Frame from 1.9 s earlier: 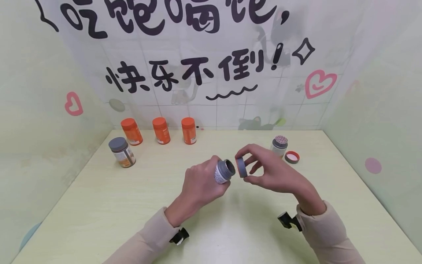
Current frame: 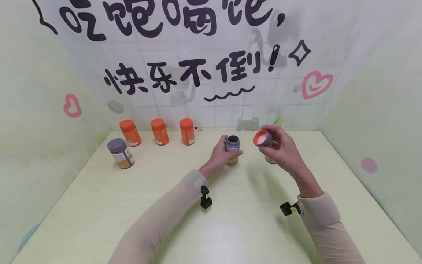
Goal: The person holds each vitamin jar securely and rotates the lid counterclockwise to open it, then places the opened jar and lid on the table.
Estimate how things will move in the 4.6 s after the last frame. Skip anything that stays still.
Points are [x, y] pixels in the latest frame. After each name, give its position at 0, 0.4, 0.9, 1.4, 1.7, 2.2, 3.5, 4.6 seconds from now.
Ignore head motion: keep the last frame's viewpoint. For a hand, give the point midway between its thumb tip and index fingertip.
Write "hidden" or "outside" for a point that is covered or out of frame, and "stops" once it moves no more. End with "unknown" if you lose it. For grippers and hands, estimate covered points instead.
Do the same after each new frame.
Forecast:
gray lid with red interior: [262, 139] [265, 137] [263, 139] [256, 148] [251, 154] stops
gray vitamin jar with foil seal: [122, 156] [122, 156] [122, 156] [122, 156] [122, 156] [122, 156] [120, 154] [136, 147]
gray lid with red interior: [116, 145] [116, 145] [116, 145] [116, 145] [116, 145] [116, 145] [116, 145] [133, 137]
left hand: [231, 144] [233, 148] [230, 150] [198, 151] [169, 140] [104, 139] [117, 148] [135, 140]
right hand: [255, 138] [256, 135] [255, 138] [249, 147] [244, 153] [244, 156] [246, 149] [243, 156]

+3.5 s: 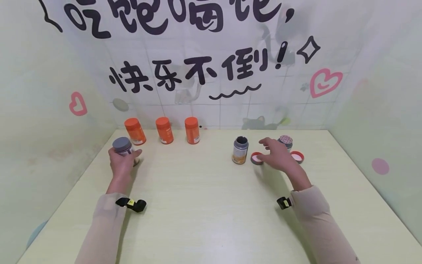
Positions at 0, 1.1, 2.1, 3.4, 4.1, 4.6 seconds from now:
gray vitamin jar with foil seal: [125, 153] [141, 146] [219, 162] [232, 176] [230, 172] [232, 175]
gray lid with red interior: [121, 144] [138, 136] [227, 155] [241, 165] [240, 165] [242, 170]
left hand: [121, 147] [139, 139] [218, 163] [228, 177] [225, 175] [228, 177]
right hand: [252, 149] [250, 156] [239, 152] [238, 166] [228, 166] [231, 170]

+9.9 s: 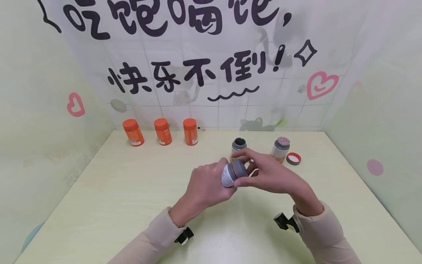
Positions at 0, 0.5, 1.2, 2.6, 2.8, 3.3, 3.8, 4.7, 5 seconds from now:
gray vitamin jar with foil seal: [228, 176] [228, 175] [228, 173] [200, 152] stops
gray lid with red interior: [239, 170] [238, 169] [245, 168] [248, 150] [241, 150] [220, 153] [214, 156] [219, 158] [219, 158]
left hand: [223, 177] [222, 178] [226, 177] [195, 149] [195, 149] [195, 150] [176, 146] [166, 141] [163, 138]
right hand: [227, 169] [227, 168] [236, 170] [242, 151] [233, 150] [211, 154] [208, 157] [212, 155] [227, 161]

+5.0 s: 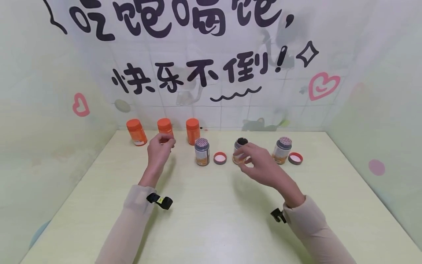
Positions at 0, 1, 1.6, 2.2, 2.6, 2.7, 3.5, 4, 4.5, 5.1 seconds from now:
orange vitamin jar: [137, 134] [137, 134] [139, 136] [161, 144] [205, 160] [217, 163] [238, 179] [237, 181] [236, 182] [233, 179]
orange jar lid: [133, 124] [133, 124] [136, 125] [162, 130] [212, 150] [225, 155] [247, 168] [247, 169] [248, 172] [245, 171]
left hand: [167, 138] [126, 129] [132, 132] [160, 135] [209, 158] [221, 163] [233, 174] [234, 178] [234, 180] [231, 177]
right hand: [230, 161] [236, 165] [236, 165] [236, 166] [233, 160] [232, 159] [240, 171] stops

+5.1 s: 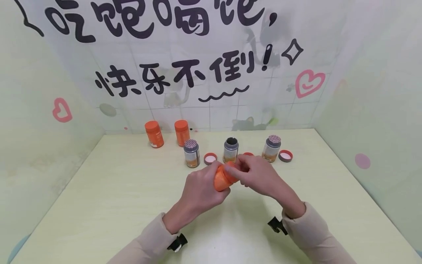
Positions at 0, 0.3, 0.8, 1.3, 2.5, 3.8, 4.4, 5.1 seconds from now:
orange jar lid: [231, 172] [231, 172] [232, 174] [232, 174] [233, 174] [233, 176] [233, 173] [243, 167]
right hand: [226, 173] [223, 174] [229, 173] [226, 174] [223, 166] [224, 170] [223, 176] [234, 171]

